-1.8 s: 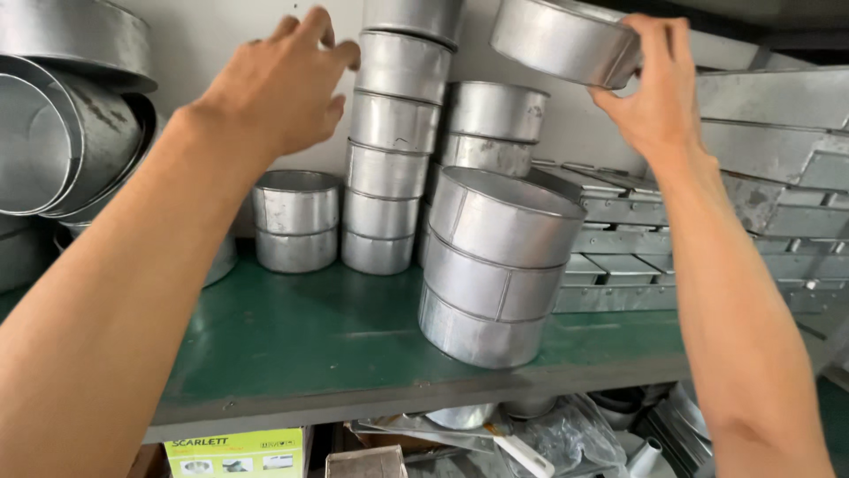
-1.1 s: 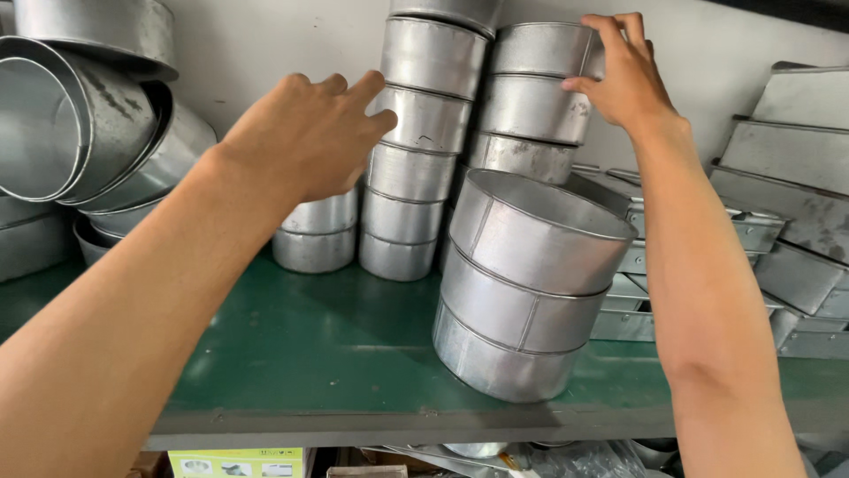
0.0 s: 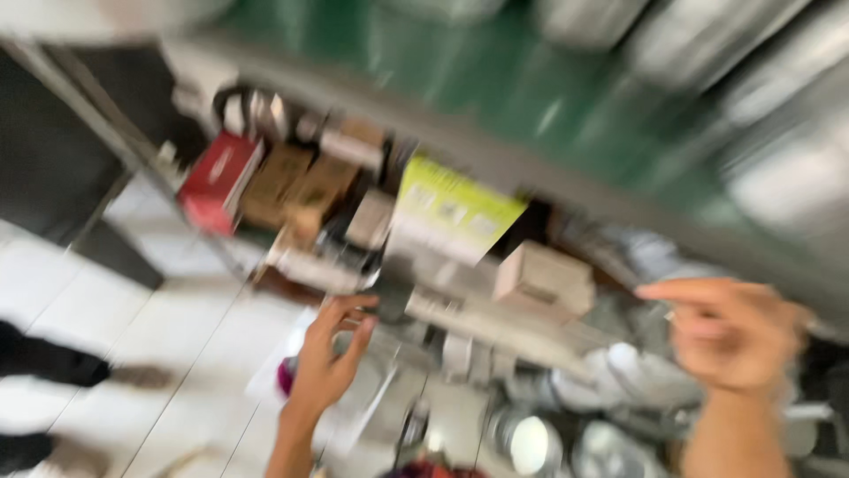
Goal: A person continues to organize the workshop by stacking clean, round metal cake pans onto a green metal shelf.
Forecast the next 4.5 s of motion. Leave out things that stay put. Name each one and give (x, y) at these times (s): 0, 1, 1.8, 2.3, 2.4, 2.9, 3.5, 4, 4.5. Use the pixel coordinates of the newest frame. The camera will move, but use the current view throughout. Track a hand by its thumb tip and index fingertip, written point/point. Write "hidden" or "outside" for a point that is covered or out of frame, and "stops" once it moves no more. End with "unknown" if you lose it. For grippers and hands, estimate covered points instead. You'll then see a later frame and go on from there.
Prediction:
shallow round metal pan with dark spots: hidden (299, 340) (296, 334) (331, 351) (344, 370) (528, 342) (775, 49) (720, 73) (721, 77)
left hand: (372, 332)/(379, 316) outside (272, 447)/(278, 442) (277, 355)/(284, 329) (288, 357)/(303, 332) (423, 303)/(430, 225) (480, 294)/(505, 255) (420, 290)/(437, 267) (542, 273)/(567, 247)
right hand: (699, 329)/(656, 301) (311, 356)/(312, 322) (320, 356)/(342, 336) (361, 414)/(396, 371) (368, 443)/(400, 389) (527, 434)/(524, 431) (705, 145)/(730, 141) (726, 127)/(730, 106) (702, 155)/(709, 124)

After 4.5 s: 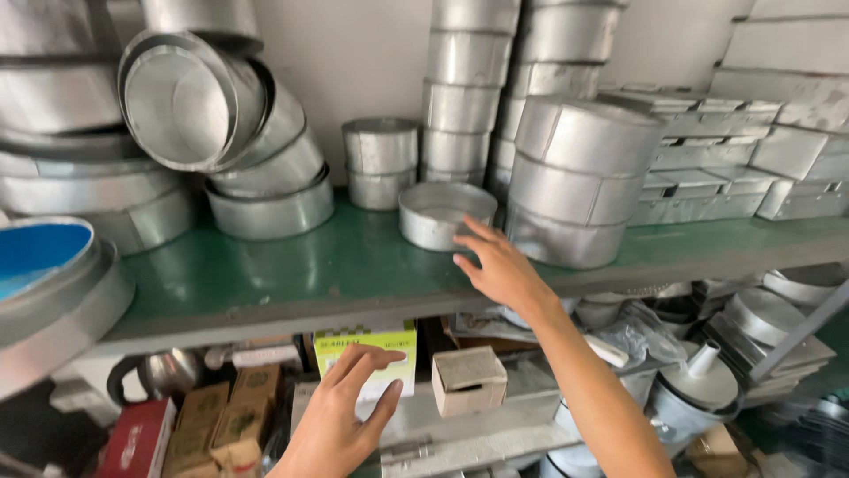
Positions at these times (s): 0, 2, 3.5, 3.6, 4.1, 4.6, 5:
small deep round metal cake pan: hidden hidden outside outside (157, 55) (296, 250) (337, 226)
left hand: (398, 390)/(405, 364) outside outside outside (100, 94)/(131, 109) (240, 267)/(262, 277) (292, 259)/(295, 236)
right hand: (461, 264)/(458, 246) outside unknown

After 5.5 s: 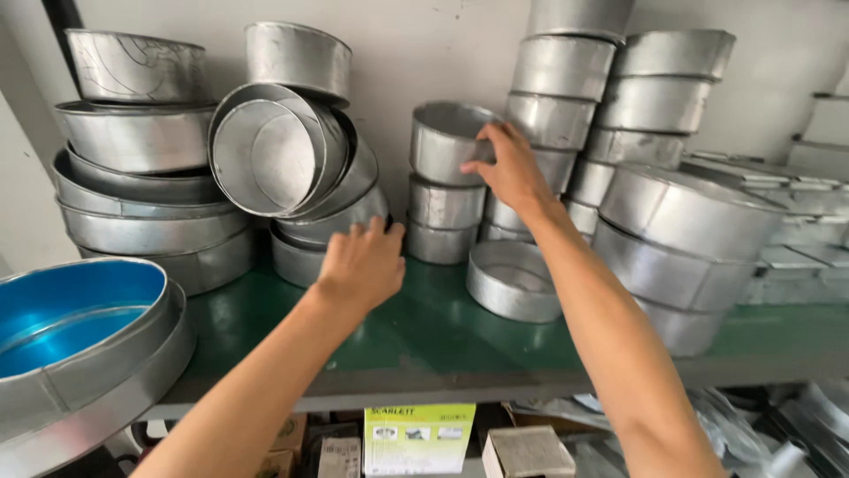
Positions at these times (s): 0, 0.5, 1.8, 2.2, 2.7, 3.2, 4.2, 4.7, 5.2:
small deep round metal cake pan: (454, 142) (447, 150) (451, 152) (450, 158) (448, 174) stops
left hand: (402, 272)/(398, 240) (439, 215)/(408, 184) (470, 192)/(408, 160) (461, 200)/(404, 181) (414, 316)/(432, 343) outside outside outside outside
right hand: (462, 170)/(479, 142) (456, 174)/(467, 149) (461, 204)/(487, 181) (463, 210)/(484, 193) (420, 355)/(395, 322) outside outside outside outside

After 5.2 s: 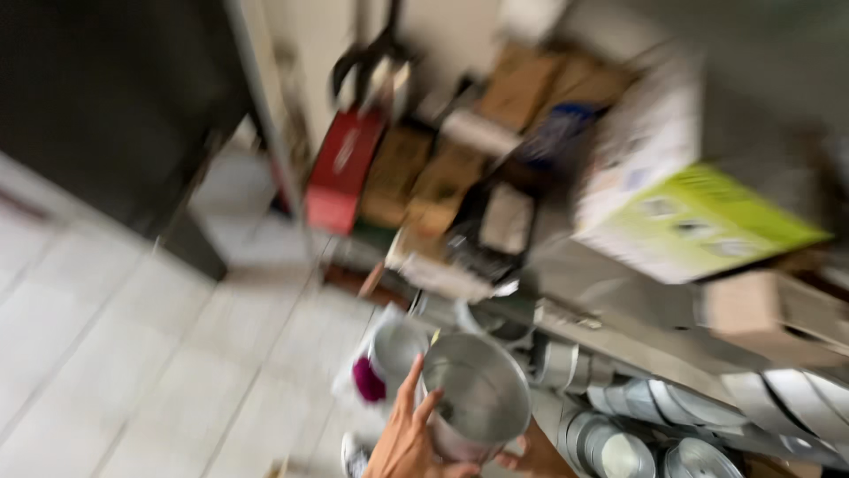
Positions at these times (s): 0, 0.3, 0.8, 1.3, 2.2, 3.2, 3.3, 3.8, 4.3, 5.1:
small deep round metal cake pan: (474, 394) (618, 377) outside outside outside outside outside outside outside outside
left hand: (468, 455)/(446, 395) (630, 458)/(669, 435) outside outside outside outside outside outside outside outside
right hand: (501, 464)/(512, 396) outside/(663, 460) outside outside outside outside outside outside outside outside

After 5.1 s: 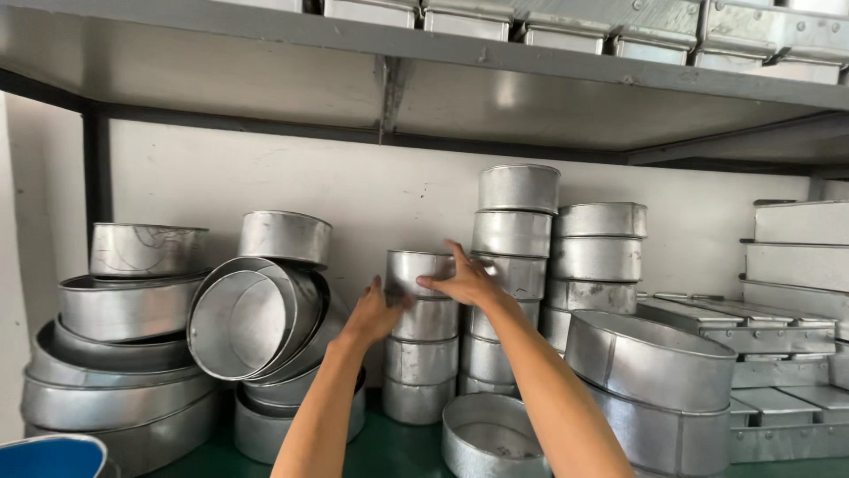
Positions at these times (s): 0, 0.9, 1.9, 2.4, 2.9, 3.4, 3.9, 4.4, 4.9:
small deep round metal cake pan: (422, 274) (421, 273) (415, 291) stops
medium deep round metal cake pan: hidden hidden hidden outside outside outside outside outside (741, 316)
left hand: (415, 303)/(379, 285) (436, 337)/(376, 289) outside unknown
right hand: (414, 286)/(448, 247) (411, 286)/(441, 261) outside outside outside outside outside outside (793, 385)/outside

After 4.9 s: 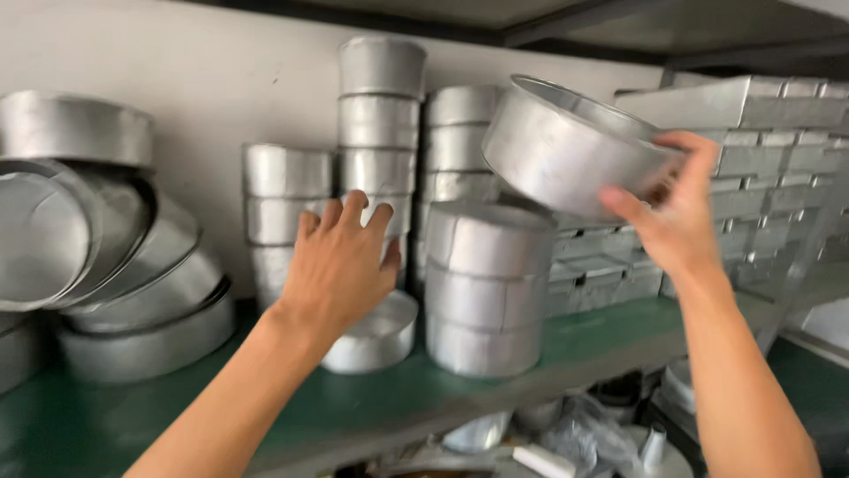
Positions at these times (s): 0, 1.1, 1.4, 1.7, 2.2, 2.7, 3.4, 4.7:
shallow round metal cake pan: (464, 105) (489, 96) (487, 101) (485, 108) (480, 110) (473, 111) stops
medium deep round metal cake pan: (577, 149) (597, 76) (584, 82) (556, 74) (490, 62) stops
left hand: (395, 251)/(384, 224) (496, 82)/(466, 73) (503, 123)/(481, 87) (492, 138)/(479, 97) (497, 134)/(430, 73) (493, 135)/(425, 87) (448, 184)/(433, 156) (451, 191)/(464, 163)
right hand: (606, 202)/(658, 153) (598, 91)/(654, 72) (584, 92)/(636, 75) (557, 83)/(601, 73) (492, 66)/(535, 41) (492, 85)/(520, 56) (506, 120)/(506, 100) (503, 117)/(511, 102)

